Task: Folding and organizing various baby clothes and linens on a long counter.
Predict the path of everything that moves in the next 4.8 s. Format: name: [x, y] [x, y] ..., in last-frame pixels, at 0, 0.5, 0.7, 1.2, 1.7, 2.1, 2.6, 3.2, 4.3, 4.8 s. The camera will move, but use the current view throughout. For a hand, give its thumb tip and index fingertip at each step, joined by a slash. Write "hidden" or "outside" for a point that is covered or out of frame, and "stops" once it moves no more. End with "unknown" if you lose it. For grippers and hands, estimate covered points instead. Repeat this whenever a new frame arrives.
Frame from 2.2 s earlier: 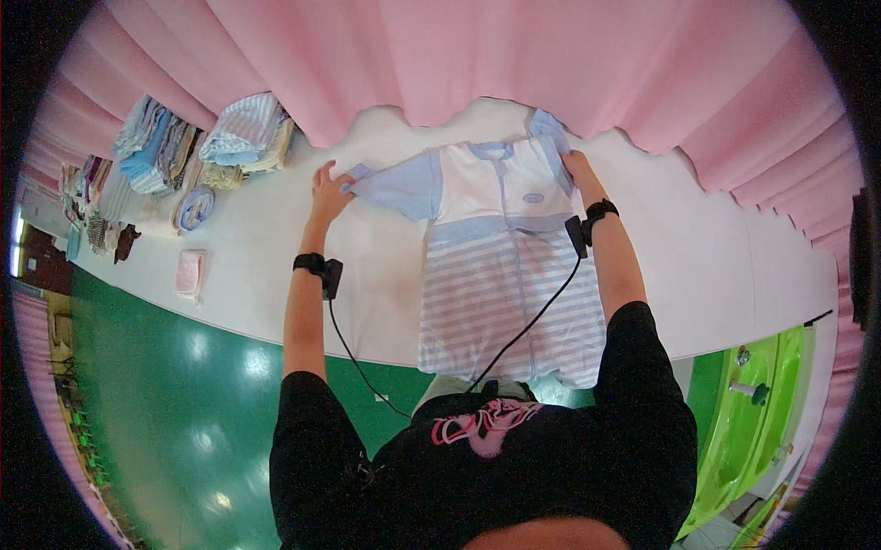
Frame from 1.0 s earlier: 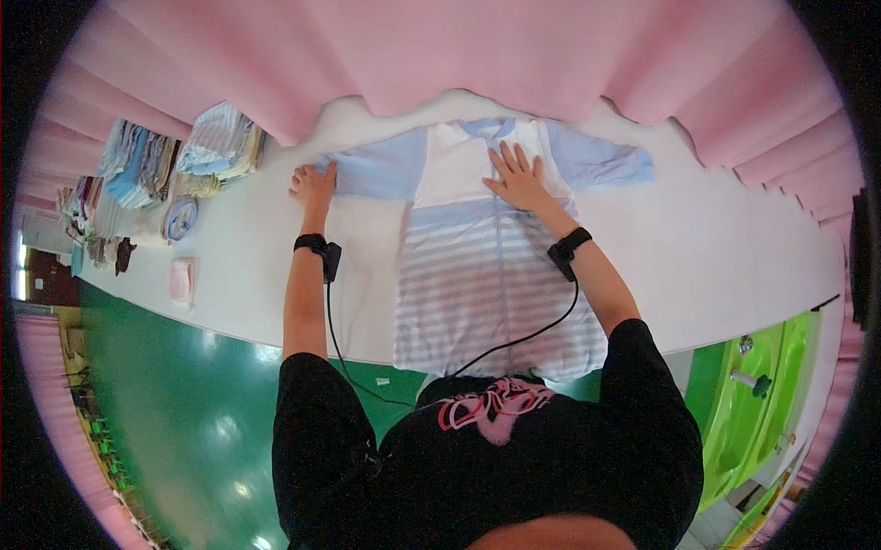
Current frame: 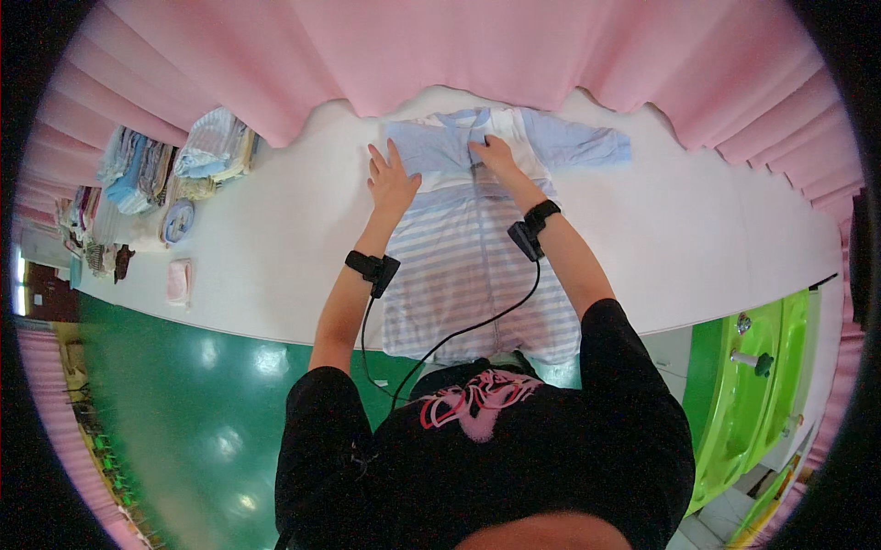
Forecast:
left hand: [418, 174]/[389, 141] [429, 170]/[421, 144] [447, 159]/[438, 133] [432, 160]/[421, 135] [429, 169]/[417, 144] [422, 153]/[414, 131] [399, 191]/[394, 178] [449, 186]/[436, 159] [361, 344]/[359, 324] [392, 349]/[405, 341]
right hand: [471, 138]/[481, 134] [514, 135]/[520, 137] [506, 141]/[515, 139] [562, 127]/[582, 131] [569, 106]/[575, 103] [455, 177]/[450, 152] [497, 160]/[503, 136] [496, 161]/[501, 137] [613, 279]/[608, 251] [592, 342]/[604, 306]

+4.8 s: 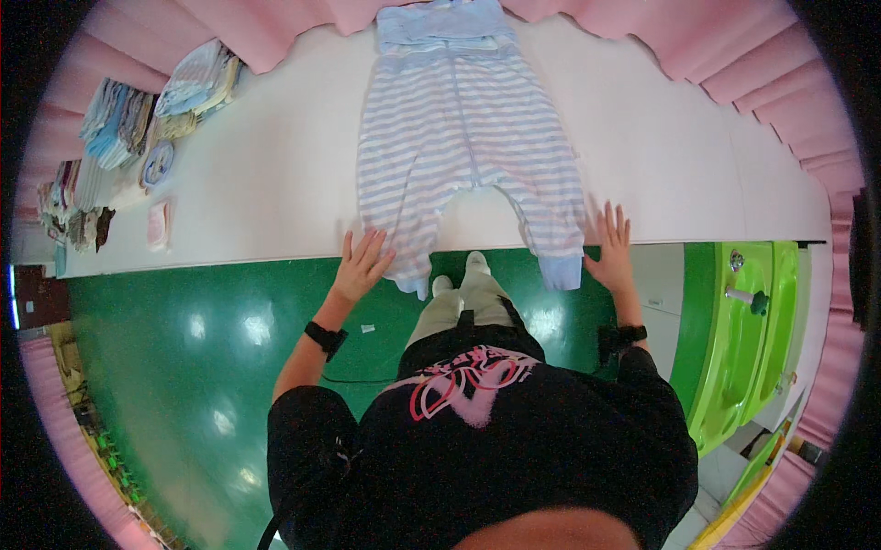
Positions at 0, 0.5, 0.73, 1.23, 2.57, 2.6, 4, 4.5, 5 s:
blue and white striped baby sleepsuit: [463, 126] [459, 116] [456, 97] [451, 102] [459, 111] [460, 111] [454, 103] [452, 110] [418, 151]
left hand: [377, 264]/[390, 252] [398, 237]/[407, 213] [387, 93]/[382, 93] [399, 124]/[388, 115] [381, 192]/[373, 173] [392, 190]/[384, 167] [392, 192]/[375, 177] [376, 194]/[385, 194] [287, 138]/[290, 144]
right hand: [588, 252]/[598, 210] [569, 209]/[558, 187] [546, 80]/[537, 79] [526, 110]/[528, 94] [457, 197]/[463, 190] [472, 182]/[477, 174] [517, 151]/[504, 131] [522, 112]/[536, 120] [486, 66]/[480, 56]

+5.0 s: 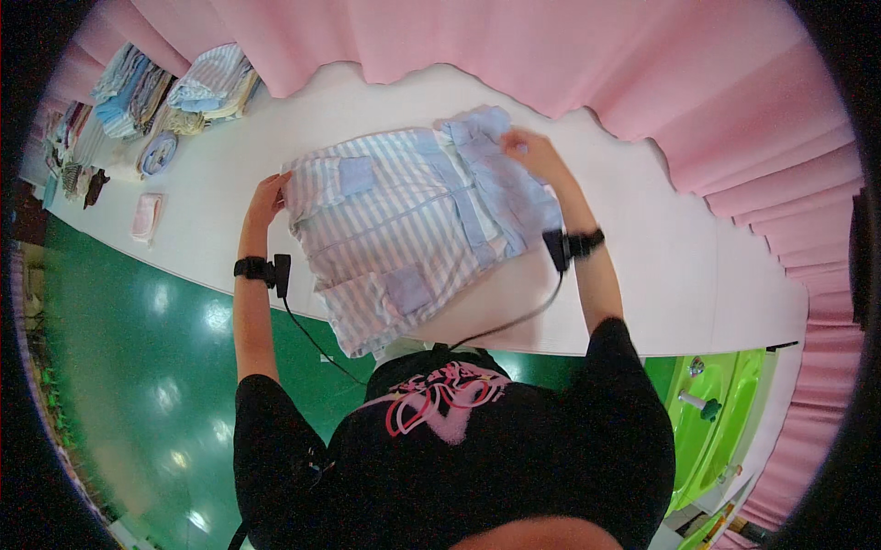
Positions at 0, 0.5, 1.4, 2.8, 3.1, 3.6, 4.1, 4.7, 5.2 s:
blue and white striped baby sleepsuit: [413, 220] [407, 221] [444, 244] [440, 242] [444, 244] [535, 193] [540, 209] [531, 220] [533, 223]
left hand: [289, 175]/[291, 180] [287, 176]/[288, 162] [359, 344]/[361, 334] [331, 290]/[321, 289] [357, 299]/[364, 295] [496, 246]/[477, 212] [508, 197]/[493, 188] [495, 203]/[477, 202] [505, 211]/[491, 185]
right hand: [501, 158]/[498, 145] [498, 141]/[491, 129] [559, 209]/[544, 193] [464, 242]/[467, 201] [437, 338]/[417, 282] [562, 198]/[554, 190] [567, 202]/[561, 191] [563, 198]/[557, 201] [580, 196]/[594, 190]

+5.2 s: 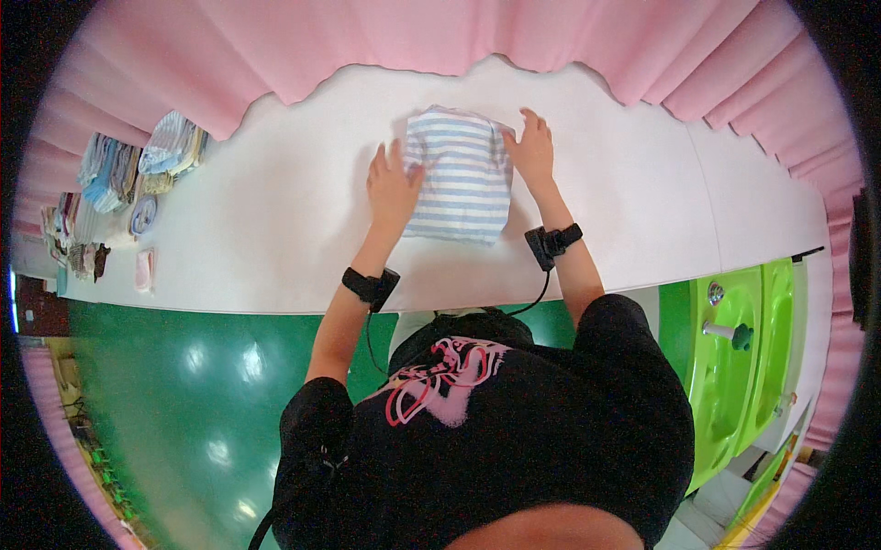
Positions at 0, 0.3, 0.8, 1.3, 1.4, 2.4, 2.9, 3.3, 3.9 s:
blue and white striped baby sleepsuit: [457, 176] [452, 179] [457, 183] [453, 181] [454, 182] [251, 260] [129, 133] [160, 141] [154, 139]
left hand: [423, 173]/[405, 154] [477, 200]/[467, 162] [459, 159]/[443, 124] [446, 148]/[430, 124] [440, 154]/[421, 133] [237, 293]/[249, 287] [114, 147]/[123, 145] [145, 161]/[146, 151] [167, 153]/[158, 141]
right hand: [500, 136]/[516, 126] [439, 125]/[444, 114] [457, 122]/[453, 104] [450, 135]/[467, 120] [452, 138]/[472, 125] [258, 216]/[262, 213] [148, 106]/[164, 104] [174, 127]/[193, 126] [177, 148]/[181, 125]

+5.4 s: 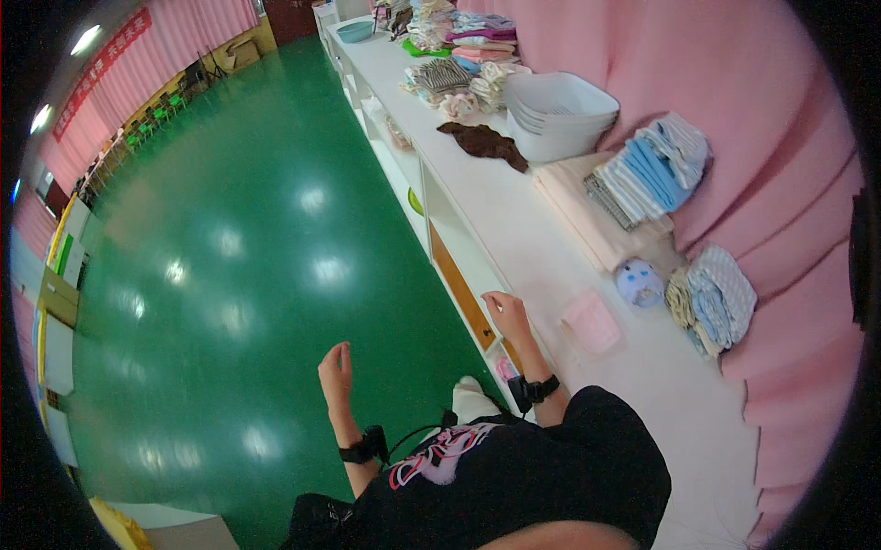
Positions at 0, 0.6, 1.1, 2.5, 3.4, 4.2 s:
left hand: [344, 348]/[345, 345] [301, 224]/[303, 225] [296, 146]/[298, 149] [380, 33]/[383, 36] [419, 81]/[421, 91] [427, 81]/[431, 94]
right hand: [489, 297]/[486, 295] [408, 158]/[409, 159] [386, 111]/[386, 112] [421, 68]/[425, 69] [408, 112]/[412, 115] [423, 132]/[426, 136]

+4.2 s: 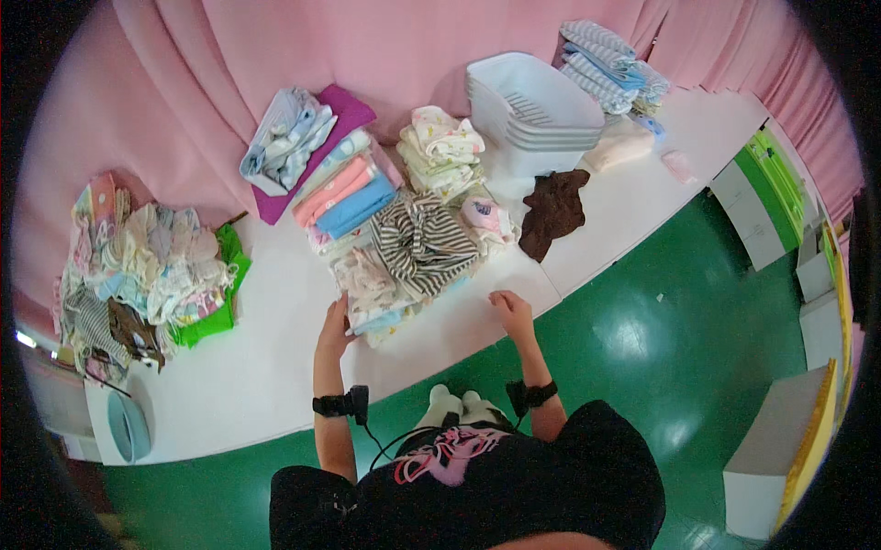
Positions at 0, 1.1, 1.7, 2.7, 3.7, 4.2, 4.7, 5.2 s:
folded purple cloth and pale blue garment bundle: [299, 142] [310, 138] [333, 133] [324, 128] [336, 120] stops
left hand: [344, 293]/[351, 297] [275, 178]/[282, 183] [286, 186]/[283, 193] [266, 170]/[282, 175] [455, 203]/[453, 195] [602, 171]/[590, 172] [606, 157]/[590, 147] [589, 41]/[569, 56]
right hand: [499, 299]/[496, 298] [360, 106]/[360, 104] [380, 113]/[392, 93] [309, 116]/[320, 82] [625, 242]/[622, 239] [655, 166]/[653, 162] [652, 56]/[648, 58] [619, 43]/[600, 50]

